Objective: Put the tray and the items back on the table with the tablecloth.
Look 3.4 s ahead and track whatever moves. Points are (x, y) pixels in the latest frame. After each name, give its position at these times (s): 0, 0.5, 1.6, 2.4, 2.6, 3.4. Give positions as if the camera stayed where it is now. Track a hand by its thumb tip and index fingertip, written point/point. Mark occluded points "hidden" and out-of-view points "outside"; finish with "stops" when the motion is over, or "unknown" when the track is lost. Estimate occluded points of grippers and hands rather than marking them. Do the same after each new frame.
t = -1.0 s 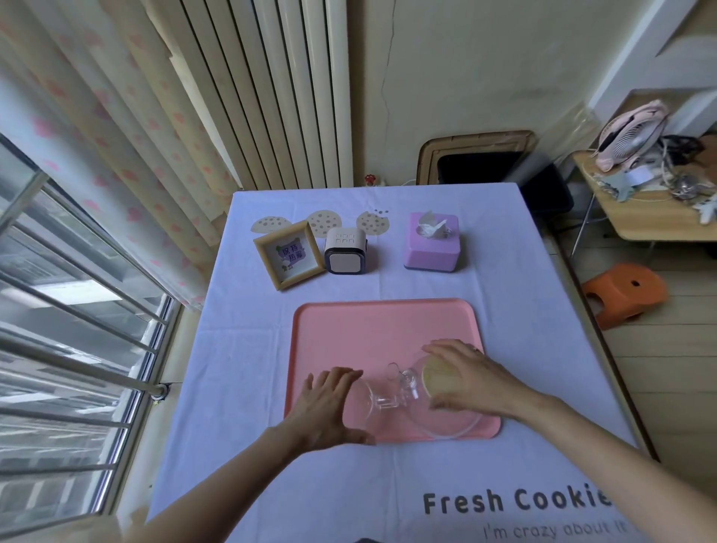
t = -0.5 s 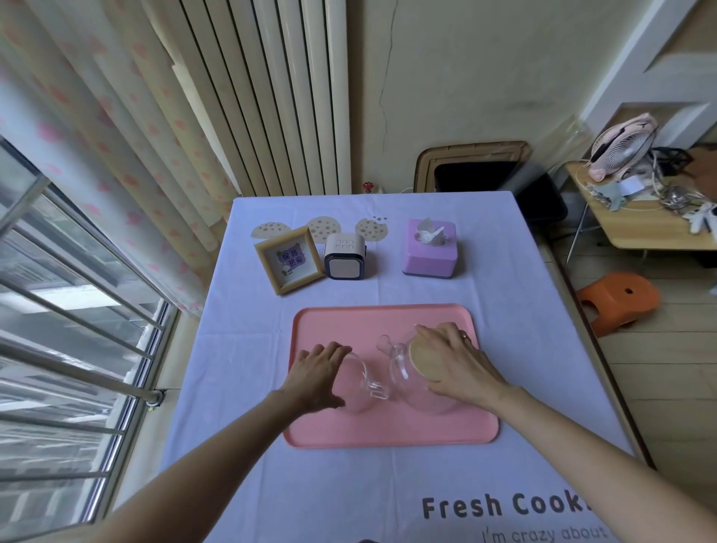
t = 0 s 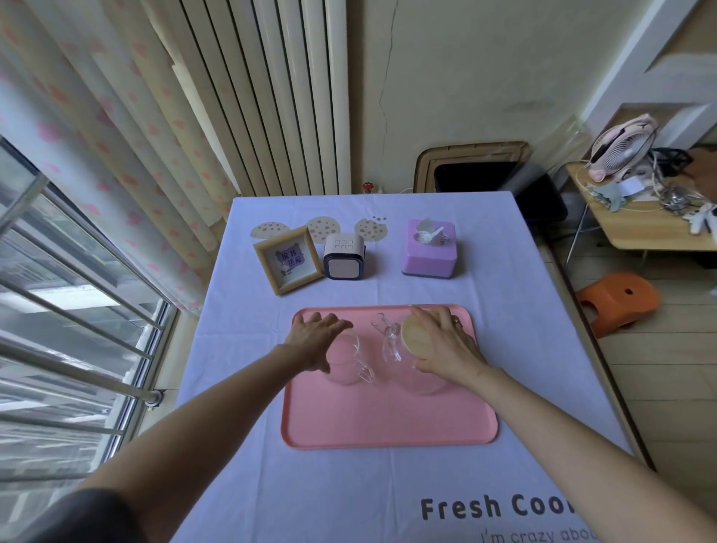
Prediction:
left hand: (331, 368)/(350, 319) (324, 385)/(307, 321) (321, 399)/(287, 348) (309, 451)/(290, 387) (310, 451)/(290, 386) (326, 505)/(301, 453)
right hand: (415, 367)/(413, 305) (461, 388)/(476, 328) (479, 396)/(484, 361) (506, 426)/(495, 416) (506, 422)/(493, 413) (493, 469)/(475, 433)

